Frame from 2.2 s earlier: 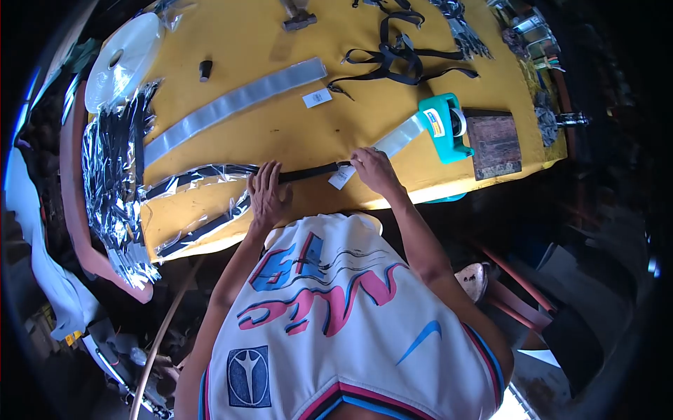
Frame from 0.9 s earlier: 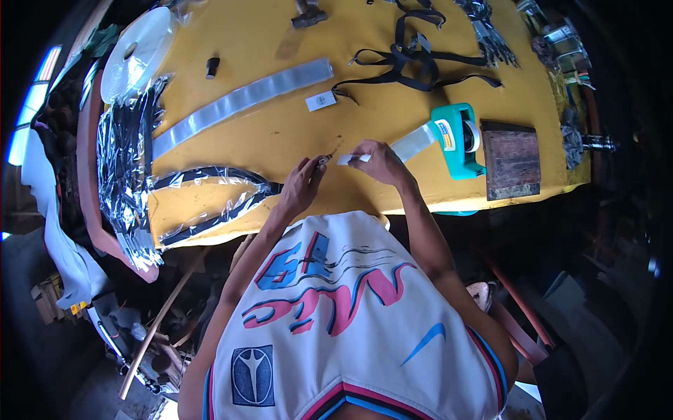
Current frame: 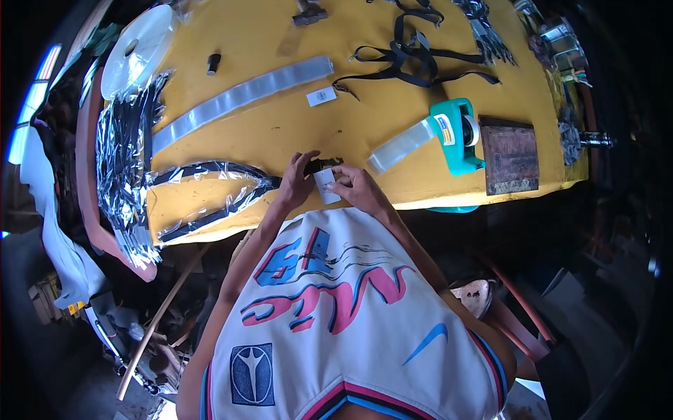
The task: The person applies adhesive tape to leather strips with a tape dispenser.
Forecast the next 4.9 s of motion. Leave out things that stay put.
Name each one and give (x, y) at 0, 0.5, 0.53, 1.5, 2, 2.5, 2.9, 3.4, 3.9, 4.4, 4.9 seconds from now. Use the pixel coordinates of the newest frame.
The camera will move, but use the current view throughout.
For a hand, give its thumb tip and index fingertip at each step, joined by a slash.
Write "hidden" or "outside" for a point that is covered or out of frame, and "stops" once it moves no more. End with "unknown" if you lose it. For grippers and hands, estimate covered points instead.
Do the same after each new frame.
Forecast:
white paper tag: (327, 186) (326, 182) (326, 182) (324, 174) (313, 180) (311, 179) (316, 176) (318, 176) (311, 177) stops
piece of clear adhesive tape: hidden hidden hidden hidden hidden hidden hidden hidden (425, 128) (426, 128) (440, 116)
left hand: (313, 178)/(318, 152) (321, 191)/(319, 158) (320, 195)/(318, 160) (321, 184)/(318, 162) (310, 190)/(312, 169) (311, 190)/(310, 167) (315, 191)/(313, 165) (326, 186)/(321, 152) (402, 151)/(396, 125) (394, 170)/(400, 146) (391, 171)/(401, 145)
right hand: (331, 188)/(328, 179) (323, 183)/(327, 178) (321, 182)/(325, 178) (348, 176)/(344, 164) (352, 181)/(347, 168) (347, 175)/(347, 161) (390, 141)/(404, 127) (407, 139)/(408, 135) (421, 134)/(417, 132) (424, 133)/(418, 132) (447, 109)/(440, 110)

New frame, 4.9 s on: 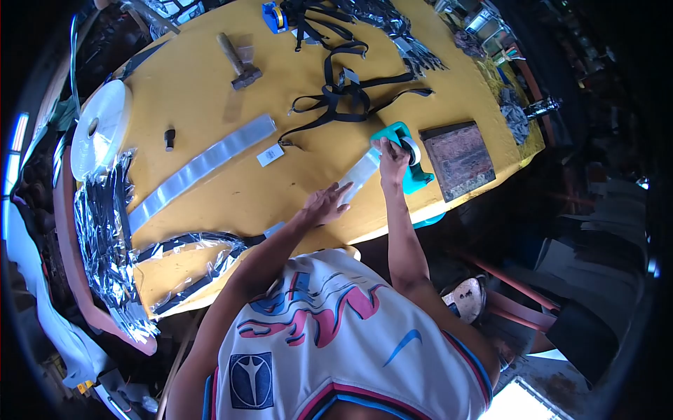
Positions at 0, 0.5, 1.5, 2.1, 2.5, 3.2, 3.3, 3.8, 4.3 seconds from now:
piece of clear adhesive tape: (379, 146) (353, 139) (299, 196) (287, 225) (269, 218) (267, 225) (268, 225) (265, 225) (259, 265)
left hand: (348, 208)/(351, 182) (349, 208)/(347, 179) (281, 211)/(285, 210) (272, 220)/(273, 227) (266, 214)/(263, 225) (258, 223)/(260, 225) (260, 225)/(260, 227) (259, 232)/(263, 242) (254, 265)/(253, 263)
right hand: (383, 137)/(378, 140) (374, 132)/(366, 131) (302, 203)/(305, 190) (284, 217)/(276, 196) (270, 222)/(260, 198) (270, 227)/(260, 192) (271, 228)/(261, 191) (267, 232)/(253, 209) (260, 271)/(240, 238)

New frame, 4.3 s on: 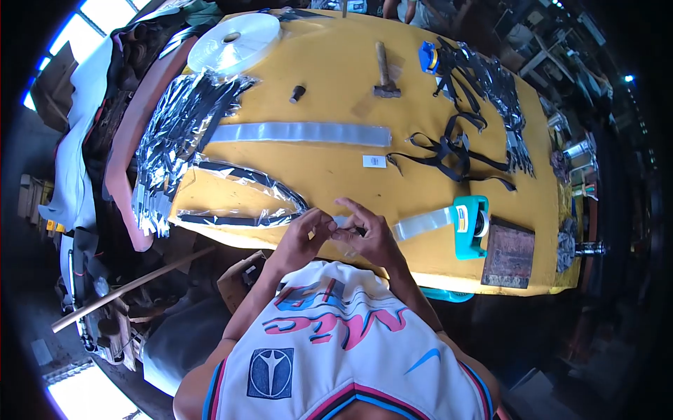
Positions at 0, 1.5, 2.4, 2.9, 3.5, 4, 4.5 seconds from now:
piece of clear adhesive tape: (336, 231) (281, 215) (267, 212) (264, 202) (268, 199) (269, 203) (290, 222)
left hand: (331, 229)/(331, 227) (272, 215)/(274, 212) (260, 201)/(265, 201) (269, 197)/(266, 202) (262, 201)/(265, 196) (265, 200)/(264, 197) (283, 212)/(278, 210)
right hand: (336, 235)/(337, 200) (281, 229)/(289, 209) (261, 204)/(275, 215) (258, 209)/(266, 206) (263, 207)/(269, 199) (270, 214)/(280, 200) (386, 267)/(403, 256)

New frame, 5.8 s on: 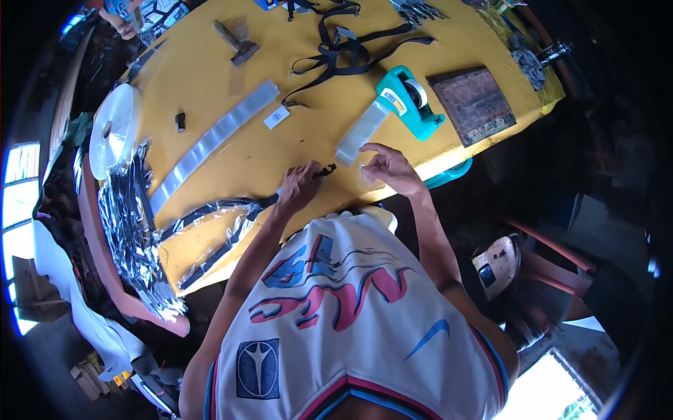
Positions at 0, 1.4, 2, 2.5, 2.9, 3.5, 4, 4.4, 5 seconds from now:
piece of clear adhesive tape: (367, 175) (299, 185) (311, 187) (314, 182) (332, 182) (322, 187) stops
left hand: (321, 181)/(318, 170) (289, 190)/(288, 189) (290, 188)/(294, 182) (289, 187)/(292, 179) (286, 185)/(288, 181) (285, 185)/(279, 186) (292, 189)/(285, 189) (295, 190)/(289, 189) (288, 187)/(283, 184)
right hand: (363, 175)/(361, 154) (305, 188)/(292, 170) (308, 179)/(302, 162) (306, 180)/(305, 162) (328, 181)/(321, 162) (322, 193)/(316, 173) (322, 190)/(317, 176) (318, 192)/(314, 180) (325, 191)/(321, 178)

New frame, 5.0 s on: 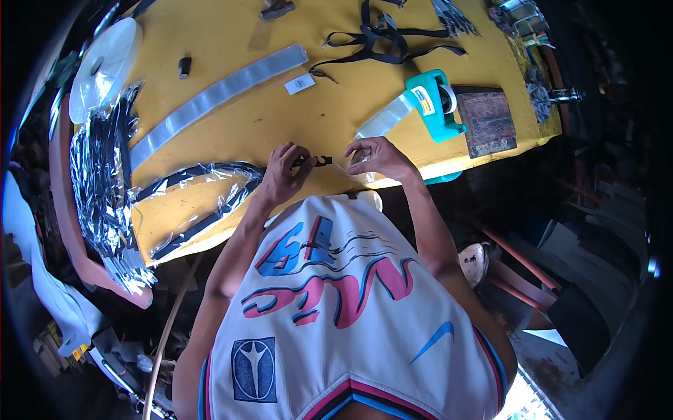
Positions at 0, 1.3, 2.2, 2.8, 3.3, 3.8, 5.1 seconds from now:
left hand: (311, 161)/(307, 157) (312, 166)/(311, 163) (306, 180)/(300, 151) (304, 178)/(290, 170) (291, 188)/(284, 179) (295, 177)/(285, 170) (291, 194)/(293, 184)
right hand: (350, 173)/(346, 158) (337, 171)/(334, 159) (340, 165)/(335, 152) (331, 163)/(327, 152) (335, 164)/(329, 153) (339, 165)/(333, 153) (342, 161)/(336, 152)

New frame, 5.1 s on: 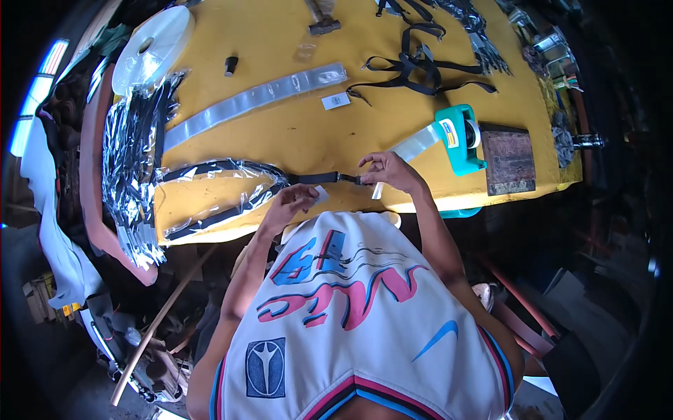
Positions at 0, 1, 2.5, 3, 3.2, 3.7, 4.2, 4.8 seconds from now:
white paper tag: (319, 194) (316, 176) stops
piece of clear adhesive tape: (377, 189) (378, 190) (369, 168) (360, 160) (359, 157) (354, 173) stops
left hand: (312, 202)/(315, 193) (314, 179)/(312, 164) (319, 173)/(319, 169) stops
right hand: (364, 179)/(360, 170) (365, 179)/(362, 170) (352, 171)/(349, 157) (348, 168)/(347, 156) (345, 169)/(345, 155) (347, 175)/(345, 162) (346, 174)/(344, 162) (340, 176)/(336, 162)

